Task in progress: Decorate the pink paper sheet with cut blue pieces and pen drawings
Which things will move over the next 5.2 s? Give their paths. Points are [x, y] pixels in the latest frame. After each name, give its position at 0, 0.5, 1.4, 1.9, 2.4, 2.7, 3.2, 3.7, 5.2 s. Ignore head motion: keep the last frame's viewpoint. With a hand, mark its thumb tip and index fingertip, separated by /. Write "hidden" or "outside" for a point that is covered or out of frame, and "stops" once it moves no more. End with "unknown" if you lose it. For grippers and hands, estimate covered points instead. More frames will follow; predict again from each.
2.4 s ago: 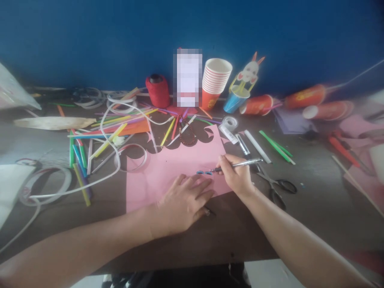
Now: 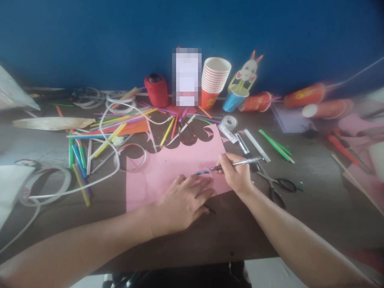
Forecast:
black and silver pen: [237, 164] [237, 163] [236, 164] [236, 164] [237, 164] [237, 164] [241, 164] [259, 189] [225, 202]
left hand: [207, 208]/[214, 190] [207, 207]/[214, 189] [207, 208]/[214, 189] [206, 208]/[214, 190] [207, 208]/[215, 190] [207, 207]/[215, 189] [207, 207]/[215, 189] [208, 206]/[210, 193] [205, 206]/[204, 196]
right hand: [221, 156]/[218, 167] [220, 157]/[218, 168] [219, 157]/[218, 169] [219, 157]/[218, 169] [219, 157]/[218, 169] [220, 157]/[218, 169] [223, 155]/[221, 168] [241, 177]/[235, 191] [204, 190]/[201, 203]

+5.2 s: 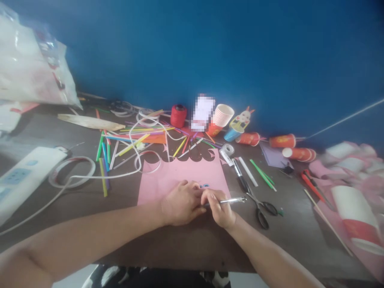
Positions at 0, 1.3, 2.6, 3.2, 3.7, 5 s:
black and silver pen: [227, 202] [261, 178] [271, 184] stops
black-handled scissors: [258, 205] [258, 205] [258, 205] [261, 203] [259, 215] [220, 199]
left hand: [207, 211]/[206, 203] [206, 219]/[215, 199] [196, 225]/[208, 199] [197, 221]/[206, 207] [196, 217]/[200, 208] [156, 203]/[157, 205]
right hand: [209, 194]/[205, 207] [260, 188]/[261, 187] [220, 204]/[213, 192] [263, 210]/[265, 203] [265, 225]/[264, 221] [246, 190]/[240, 188]

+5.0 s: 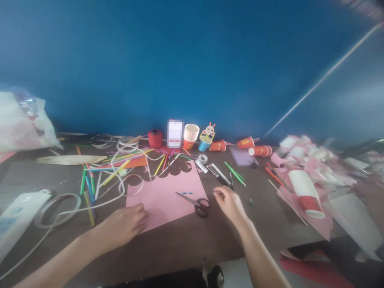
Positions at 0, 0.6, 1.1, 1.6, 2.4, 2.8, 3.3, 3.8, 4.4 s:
white glue stick: [202, 166] [201, 167] [133, 211] [132, 207] stops
left hand: [143, 221]/[145, 223] [134, 232]/[136, 235] [123, 238]/[127, 235] [124, 230]/[122, 231] [132, 219]/[128, 222] [131, 221]/[131, 221] [164, 206]/[163, 208] [196, 165]/[194, 162] [200, 167]/[199, 168]
right hand: [217, 193]/[214, 191] [203, 170]/[205, 168] [139, 216]/[140, 206] [165, 190]/[167, 184] [168, 184]/[170, 183] [202, 171]/[201, 169] [202, 166]/[202, 167] [198, 158]/[199, 159] [202, 156]/[202, 158]

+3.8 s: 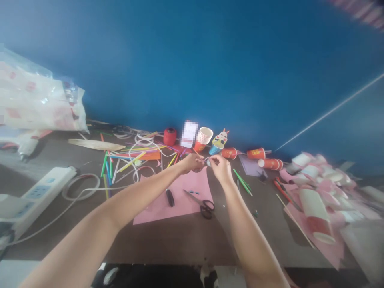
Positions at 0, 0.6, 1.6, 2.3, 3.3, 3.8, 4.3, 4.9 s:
small pink paper scrap: [206, 162] [208, 166] [205, 178] [202, 178] [197, 177] [196, 177] [199, 182] [198, 182]
left hand: [206, 165]/[205, 163] [210, 169]/[208, 169] [203, 177]/[203, 179] [203, 183]/[199, 180] [195, 177]/[194, 173] [197, 182]/[196, 173] [201, 182]/[198, 182] [199, 180]/[197, 183]
right hand: [210, 159]/[210, 161] [213, 158]/[213, 160] [210, 173]/[208, 172] [210, 173]/[206, 174] [200, 183]/[195, 183] [200, 180]/[199, 180] [201, 179]/[201, 181] [201, 180]/[201, 183]

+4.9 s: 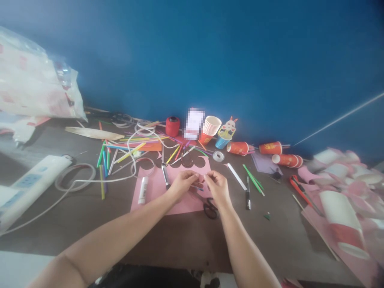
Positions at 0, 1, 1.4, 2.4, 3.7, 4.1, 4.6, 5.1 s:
black-handled scissors: [205, 203] [205, 203] [205, 203] [205, 203] [205, 203] [205, 203] [202, 200] [213, 199]
white flat strip: [237, 177] [237, 177] [237, 177] [237, 177] [233, 174] [218, 182] [200, 187] [200, 187]
small pink paper scrap: [202, 178] [202, 178] [202, 177] [196, 174] [194, 170] stops
left hand: [202, 175]/[200, 179] [201, 179]/[200, 181] [203, 178]/[201, 179] [198, 172]/[195, 175] [194, 170]/[192, 172] stops
right hand: [205, 175]/[205, 179] [205, 175]/[205, 181] [204, 175]/[204, 180] [216, 192]/[216, 194] [236, 181]/[236, 180] [220, 184]/[219, 182] [210, 197]/[208, 197] [222, 205]/[221, 202]

